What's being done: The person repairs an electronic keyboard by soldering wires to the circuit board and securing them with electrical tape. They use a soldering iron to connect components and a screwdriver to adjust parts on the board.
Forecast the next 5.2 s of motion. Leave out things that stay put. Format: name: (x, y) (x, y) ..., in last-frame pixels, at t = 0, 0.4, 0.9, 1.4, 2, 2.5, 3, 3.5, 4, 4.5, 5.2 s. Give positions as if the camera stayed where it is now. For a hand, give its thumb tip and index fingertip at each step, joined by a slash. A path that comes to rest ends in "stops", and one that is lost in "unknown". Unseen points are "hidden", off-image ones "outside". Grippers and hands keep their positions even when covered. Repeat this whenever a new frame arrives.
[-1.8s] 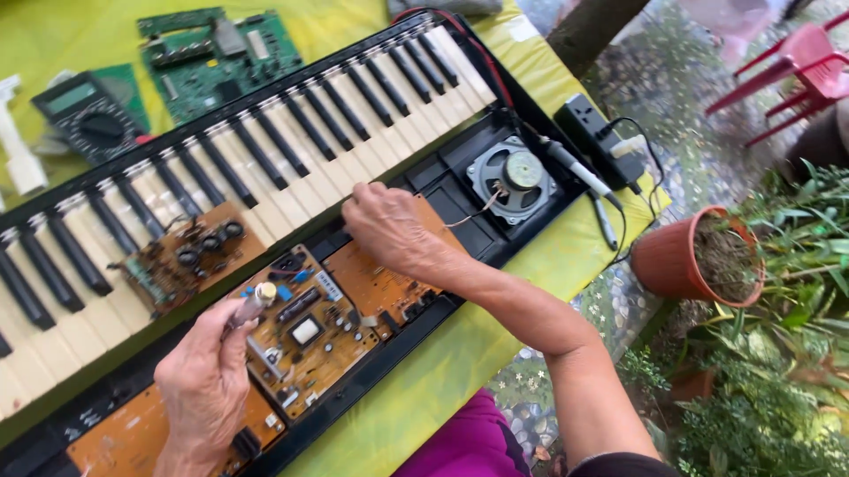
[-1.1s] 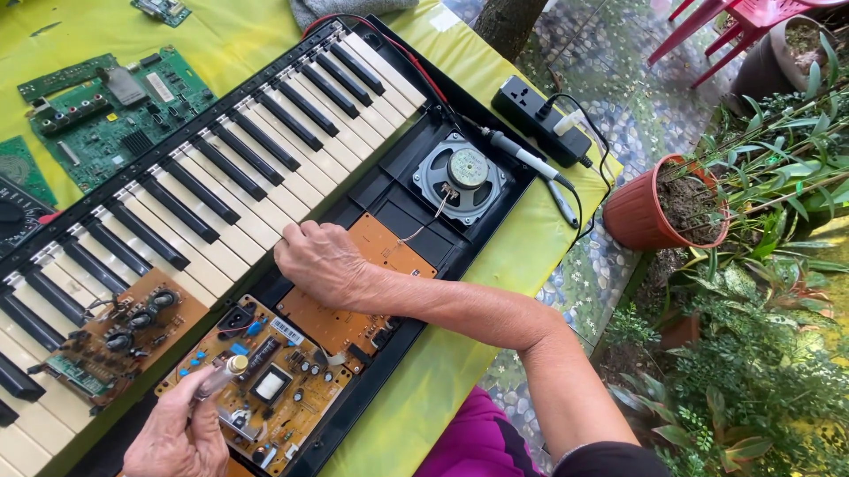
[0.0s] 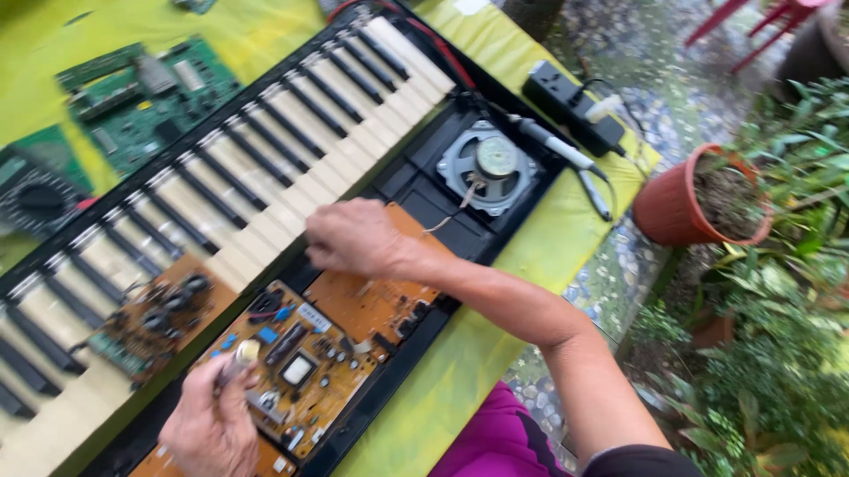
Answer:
clear-handled screwdriver with brass cap: (232, 368) (232, 292) (262, 257) (282, 297) (286, 324) (289, 362) (300, 362) (302, 364) (351, 323) (474, 295) (478, 316)
left hand: (240, 367)/(237, 355) (286, 304)/(291, 289) (303, 258)/(312, 255) (319, 308)/(334, 302) (292, 343)/(320, 325) (298, 376)/(317, 355) (310, 379)/(326, 357) (311, 381)/(328, 359) (355, 340)/(371, 323) (440, 300)/(447, 272) (421, 301)/(434, 294)
right hand: (313, 250)/(324, 241) (311, 247)/(321, 249) (297, 255)/(308, 255) (318, 298)/(323, 292) (432, 289)/(438, 285) (428, 293)/(435, 290) (425, 297)/(431, 291) (431, 294)/(442, 291) (423, 296)/(438, 285) (477, 312)/(475, 295) (483, 339)/(482, 321)

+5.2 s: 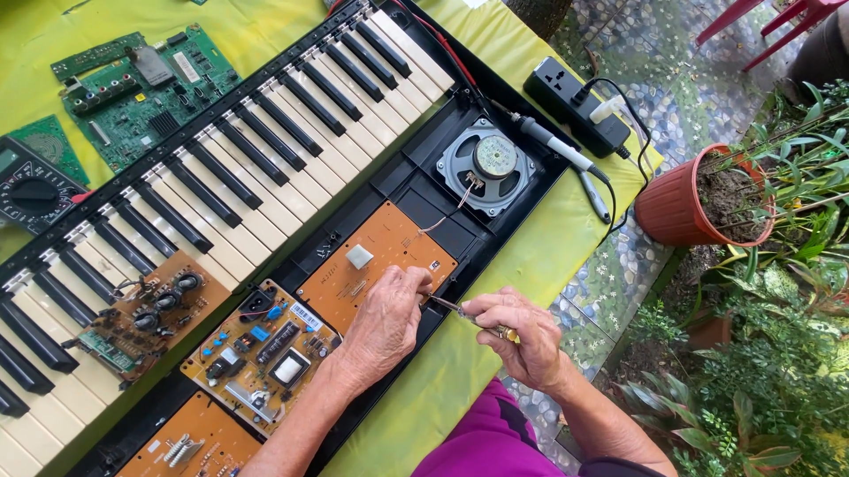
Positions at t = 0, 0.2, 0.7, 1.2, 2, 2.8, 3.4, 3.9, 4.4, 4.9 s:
clear-handled screwdriver with brass cap: (471, 317) (471, 315) (469, 307) (461, 300) (476, 297) (403, 274) (372, 297) (381, 302) (380, 303) (388, 298)
left hand: (416, 298)/(428, 292) (416, 297)/(427, 291) (420, 293)/(430, 290) (424, 292)/(433, 291) (421, 293)/(431, 293) (381, 296)/(388, 286) (359, 322)/(367, 319) (366, 324)/(375, 319) (365, 325)/(375, 321) (378, 319)/(392, 321)
right hand: (476, 340)/(475, 321) (476, 336)/(476, 318) (466, 320)/(477, 307) (457, 309)/(468, 303) (478, 301)/(483, 294) (443, 294)/(448, 280) (418, 299)/(446, 288) (432, 285)/(437, 285) (436, 285)/(445, 279) (427, 284)/(441, 282)

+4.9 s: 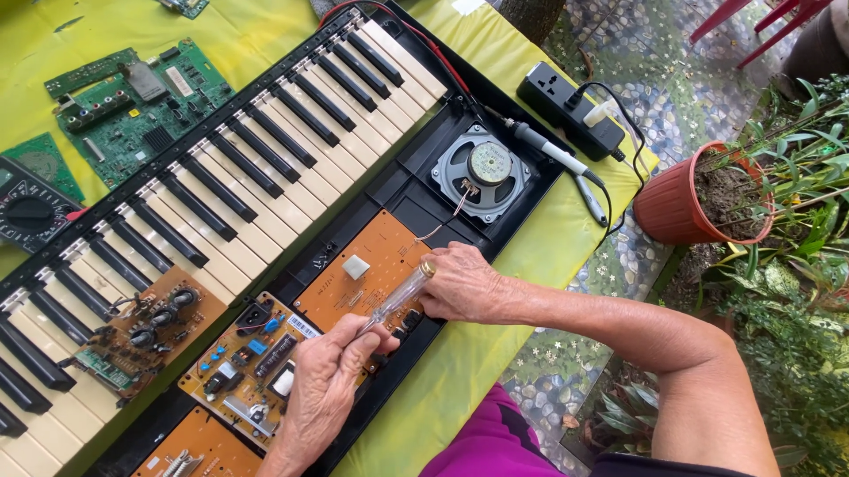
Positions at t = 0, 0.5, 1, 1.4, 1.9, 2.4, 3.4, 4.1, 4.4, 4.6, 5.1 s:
clear-handled screwdriver with brass cap: (385, 310) (381, 263) (387, 262) (389, 268) (345, 285) (357, 287) (372, 290) (370, 293) stops
left hand: (375, 332)/(390, 333) (388, 295)/(406, 297) (395, 292)/(406, 309) (396, 298)/(408, 310) (353, 315)/(370, 324) (362, 317)/(377, 327) (371, 320)/(384, 336) (370, 323)/(384, 335) stops
right hand: (425, 293)/(439, 291) (414, 279)/(425, 287) (403, 301)/(401, 283) (404, 302)/(415, 302) (425, 303)/(427, 298) (424, 305)/(428, 299) (430, 294)/(440, 292) (424, 302)/(435, 298) (434, 291)/(435, 295) stops

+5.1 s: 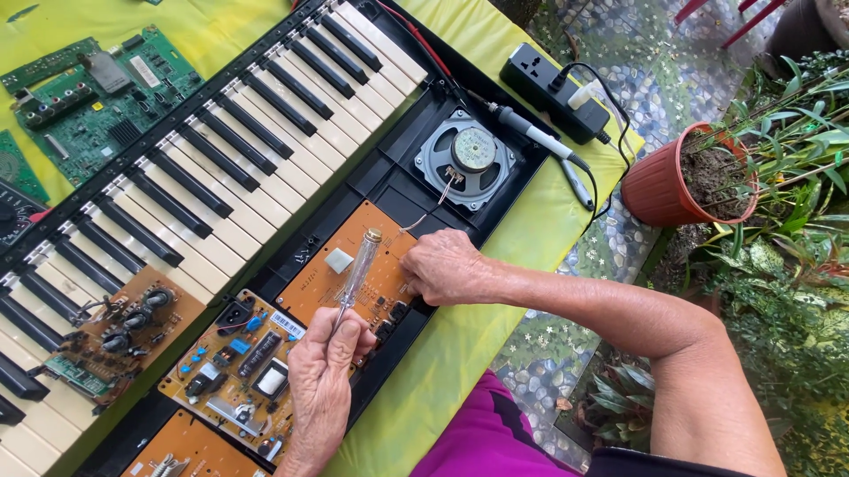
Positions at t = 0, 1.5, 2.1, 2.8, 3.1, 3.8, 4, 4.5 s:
clear-handled screwdriver with brass cap: (352, 290) (463, 304) (454, 304) (446, 300) (443, 301) (434, 306) (423, 304) (417, 302)
left hand: (352, 321)/(365, 331) (395, 296)/(405, 273) (403, 302)/(412, 285) (404, 310)/(413, 294) (404, 311)/(413, 295) (402, 313)/(414, 297) (400, 315)/(414, 296) (399, 318)/(416, 290)
right hand: (420, 282)/(426, 280) (457, 315)/(462, 299) (448, 308)/(453, 297) (435, 304)/(451, 282) (436, 305)/(446, 292) (433, 318)/(436, 304) (439, 315)/(418, 317) (417, 317)/(419, 319)

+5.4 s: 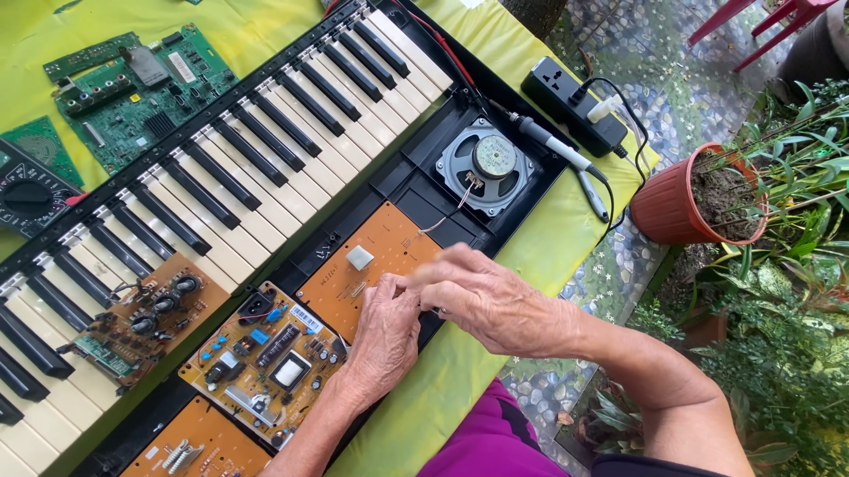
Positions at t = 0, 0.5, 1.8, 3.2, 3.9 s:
clear-handled screwdriver with brass cap: (445, 288) (448, 284) (459, 293) (406, 203) (400, 202)
left hand: (410, 314)/(424, 308) (451, 293)/(441, 287) (455, 295)/(450, 302) (392, 345)/(388, 339) (394, 342)/(389, 344)
right hand: (427, 311)/(418, 304) (423, 298)/(433, 281) (454, 300)/(437, 292) (322, 241)/(333, 236) (330, 241)/(344, 239)

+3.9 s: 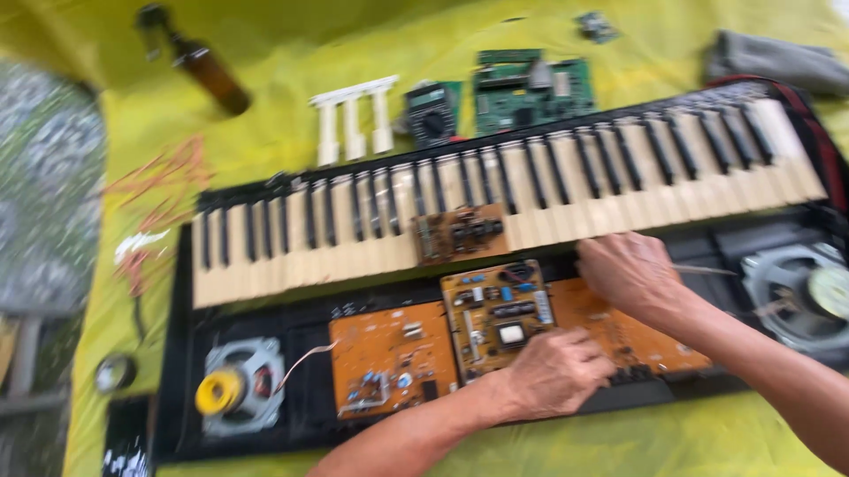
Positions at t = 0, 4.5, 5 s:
left hand: (606, 377)/(599, 376) (138, 447)/(52, 472) (144, 444)/(59, 462)

